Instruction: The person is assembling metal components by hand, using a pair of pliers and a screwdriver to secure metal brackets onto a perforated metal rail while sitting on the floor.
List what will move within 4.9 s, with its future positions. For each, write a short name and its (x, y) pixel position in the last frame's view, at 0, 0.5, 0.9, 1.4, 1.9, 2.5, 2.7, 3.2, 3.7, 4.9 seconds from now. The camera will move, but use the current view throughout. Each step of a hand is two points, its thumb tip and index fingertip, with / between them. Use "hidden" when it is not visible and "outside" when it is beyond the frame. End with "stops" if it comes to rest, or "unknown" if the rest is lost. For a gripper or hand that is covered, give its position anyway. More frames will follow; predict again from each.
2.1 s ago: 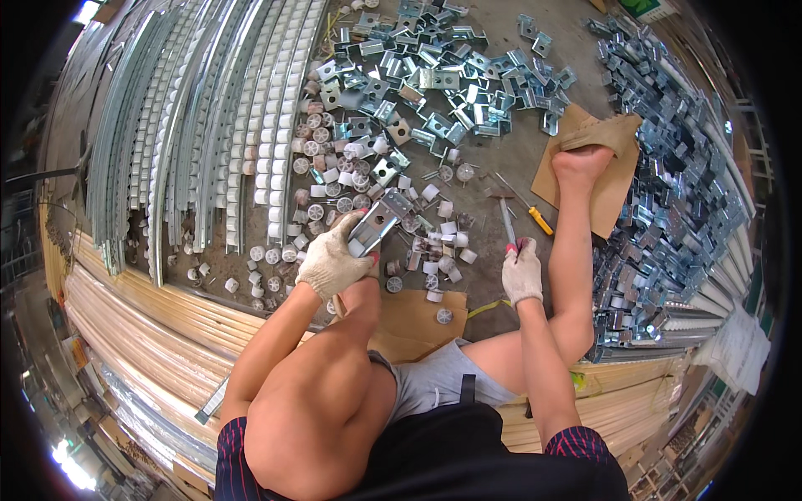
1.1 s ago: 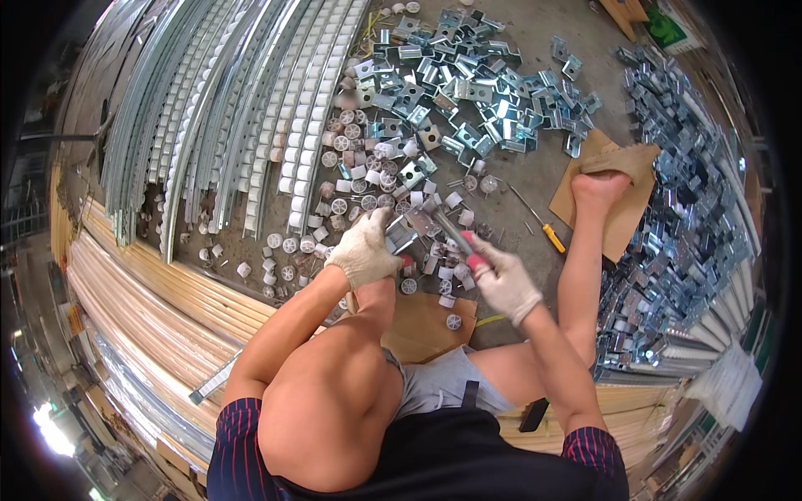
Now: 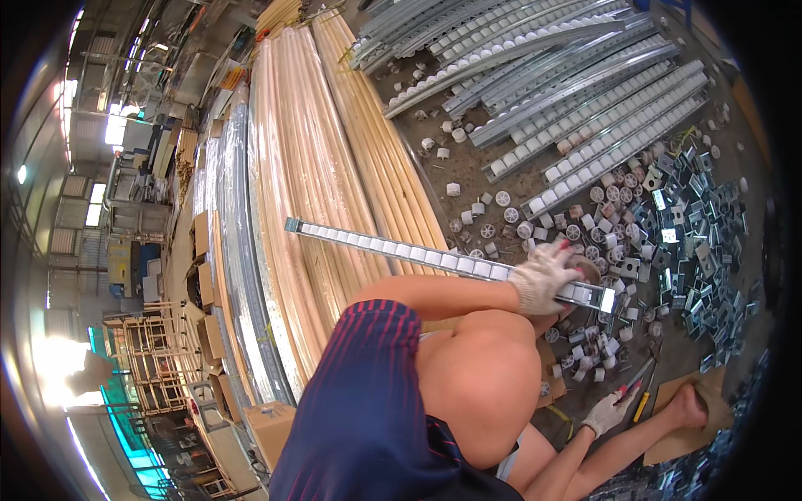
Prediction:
metal-handled hammer: (639, 373) (637, 360) (616, 376) stops
metal rail with white rollers: (451, 262) (478, 250) (583, 308) (735, 383) hidden hidden hidden hidden hidden hidden
metal rail with white rollers: (620, 130) (620, 130) (620, 130) (620, 130) (620, 130) (620, 130) (620, 130) (620, 130) (620, 130) (621, 109)
metal rail with white rollers: (620, 153) (620, 153) (620, 153) (620, 153) (620, 153) (620, 153) (620, 153) (627, 131) (628, 128) (627, 144)
left hand: (559, 305)/(572, 269) (452, 254)/(457, 232) (541, 260)/(571, 241) (621, 389)/(670, 393) (594, 351)/(624, 339) (586, 309)/(606, 288) (573, 245)/(576, 213) (548, 186)/(519, 163) (539, 203)/(515, 172) (549, 169)/(534, 153)
right hand: (620, 392)/(638, 382) (611, 358)/(640, 348) (563, 342)/(589, 318) (594, 418)/(606, 414) unknown

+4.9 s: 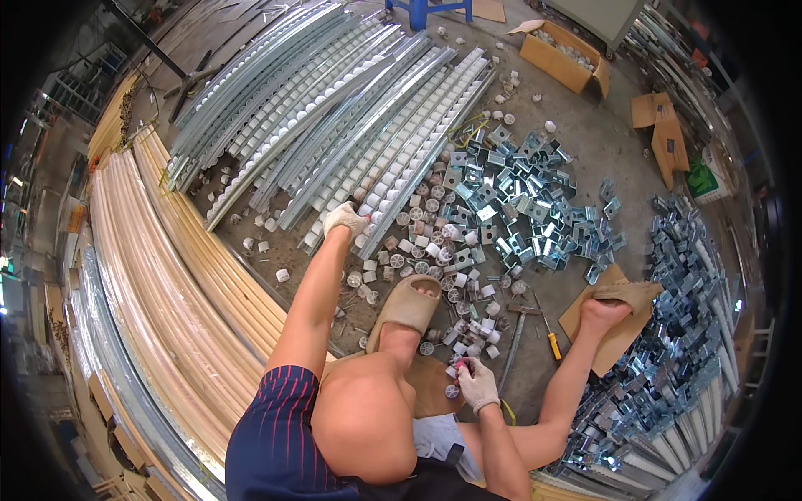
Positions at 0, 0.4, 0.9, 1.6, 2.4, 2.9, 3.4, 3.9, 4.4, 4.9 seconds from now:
metal rail with white rollers: (414, 138) (412, 154) (412, 148) (421, 144) (416, 129) (427, 240) (391, 332) (385, 335) (435, 299) (389, 339)
steel end bracket: hidden hidden hidden hidden hidden hidden hidden (506, 282) (502, 268) (464, 315)
left hand: (369, 219)/(352, 210) (354, 247)/(339, 242) (354, 242)/(350, 217) (358, 236)/(343, 221) (366, 215)/(343, 207) (276, 367)/(264, 351) (271, 358)/(256, 334) (459, 319)/(449, 298) (441, 324)/(427, 299) (444, 337)/(438, 308)
right hand: (460, 367)/(459, 365) (456, 370)/(455, 369) (457, 368)/(455, 365) (461, 371)/(459, 369) (460, 366)/(455, 365) (507, 278)/(489, 266) (424, 294)/(419, 297) (493, 300)/(509, 289) (506, 281)/(511, 275) (484, 299)/(477, 299)

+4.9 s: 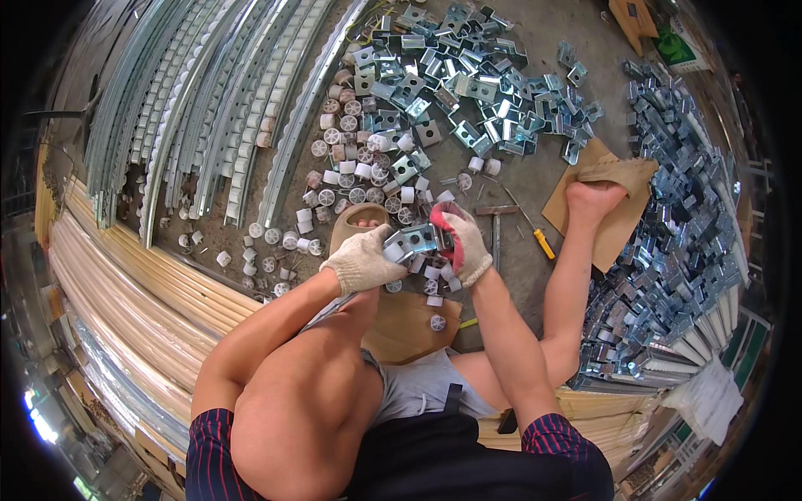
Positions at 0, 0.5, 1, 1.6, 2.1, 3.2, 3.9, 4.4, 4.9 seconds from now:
metal-handled hammer: (496, 238) (496, 238) (496, 238) (505, 238) (468, 234) (492, 225) (451, 241) (479, 225) (508, 230)
metal rail with white rollers: (328, 309) (330, 311) (334, 309) (339, 295) (329, 311) (338, 302) (346, 297) (347, 302) (296, 317)
steel end bracket: (422, 238) (421, 235) (416, 244) (421, 223) (416, 232) (416, 228) (424, 225) (433, 224) (414, 222)
left hand: (405, 273)/(390, 237) (400, 275)/(394, 248) (401, 276)/(399, 246) (400, 267)/(394, 229) (398, 266)/(392, 235) (403, 263)/(391, 232) (425, 254)/(405, 220) (432, 257)/(414, 219) (355, 280)/(344, 246)
right hand: (441, 213)/(433, 214) (427, 202)/(424, 200) (422, 209)/(415, 209) (500, 256)/(512, 251) (490, 254)/(484, 232) (487, 252)/(486, 223) (490, 251)/(484, 227) (495, 249)/(493, 224) (509, 253)/(516, 231)

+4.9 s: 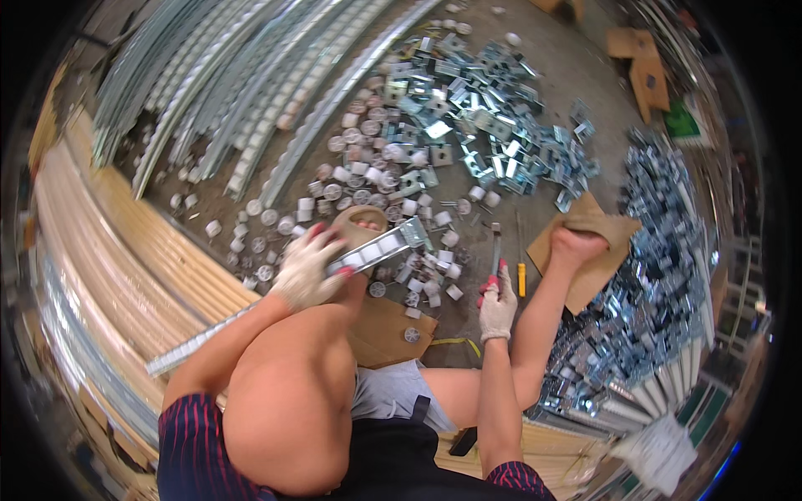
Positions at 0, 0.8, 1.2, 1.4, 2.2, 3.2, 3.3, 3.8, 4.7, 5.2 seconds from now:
metal rail with white rollers: (278, 301) (279, 274) (143, 164) (96, 174) (271, 281) (295, 302) (299, 294) (313, 298) (384, 272) (382, 275)
steel end bracket: (412, 233) (403, 220) (339, 246) (298, 263) (124, 342) (130, 338) (131, 336) hidden hidden hidden
steel end bracket: hidden hidden hidden (417, 181) (459, 219) (429, 249) (432, 247) (409, 257) (414, 260) (411, 264)
left hand: (344, 276)/(341, 242) (189, 342)/(193, 343) unknown
right hand: (490, 281)/(500, 262) (471, 288)/(488, 271) (457, 232)/(473, 215) (424, 198)/(442, 175) (480, 220)/(480, 220) (426, 271)/(438, 255) (426, 265)/(432, 259) (432, 232)/(422, 236) (432, 229)/(419, 234) (433, 238)/(413, 245)

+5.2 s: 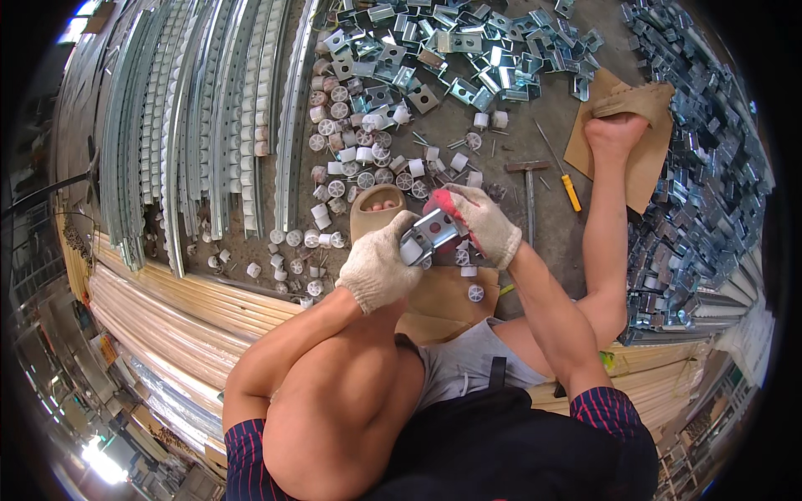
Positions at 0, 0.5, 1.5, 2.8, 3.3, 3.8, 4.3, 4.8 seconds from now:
metal-handled hammer: (530, 200) (530, 200) (530, 201) (539, 177) (499, 215) stops
metal rail with white rollers: (410, 253) (413, 253) (390, 219) (351, 293) (377, 203) (370, 201) (341, 224) (340, 227)
steel end bracket: (435, 230) (437, 230) (416, 195) (425, 202) (390, 189) (383, 187) (371, 185) (372, 182)
left hand: (423, 260)/(419, 226) (419, 260)/(412, 221) (411, 232)/(392, 198) (424, 237)/(400, 187) (394, 222)/(384, 198) (375, 221)/(359, 189) (339, 275)/(323, 248) (323, 294)/(306, 269)
right hand: (446, 194)/(430, 208) (434, 196)/(425, 209) (526, 220)/(542, 214) (529, 210)/(526, 198) (560, 308)/(571, 291) (550, 386)/(569, 380) (564, 369)/(587, 363) (542, 336)/(561, 326)

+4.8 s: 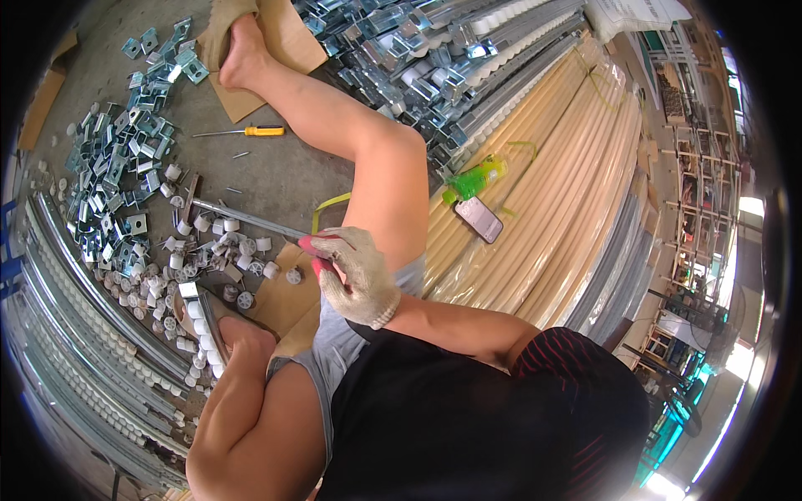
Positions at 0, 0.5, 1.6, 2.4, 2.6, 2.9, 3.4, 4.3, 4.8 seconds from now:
metal rail with white rollers: (207, 336) (185, 318) hidden hidden hidden hidden hidden hidden hidden
metal rail with white rollers: hidden hidden hidden hidden hidden (77, 350) (92, 338) (86, 339) (208, 345)
steel end bracket: (189, 291) (168, 251) hidden hidden hidden hidden hidden hidden hidden
left hand: (245, 383)/(225, 379) (231, 401)/(212, 396) unknown
right hand: (323, 262)/(313, 241) (529, 230)/(547, 222) (529, 230)/(551, 236) (528, 217)/(550, 222) (538, 208)/(552, 210) (503, 93)/(517, 76) (265, 175)/(250, 160) (235, 227)/(223, 203) (153, 261)/(154, 259)

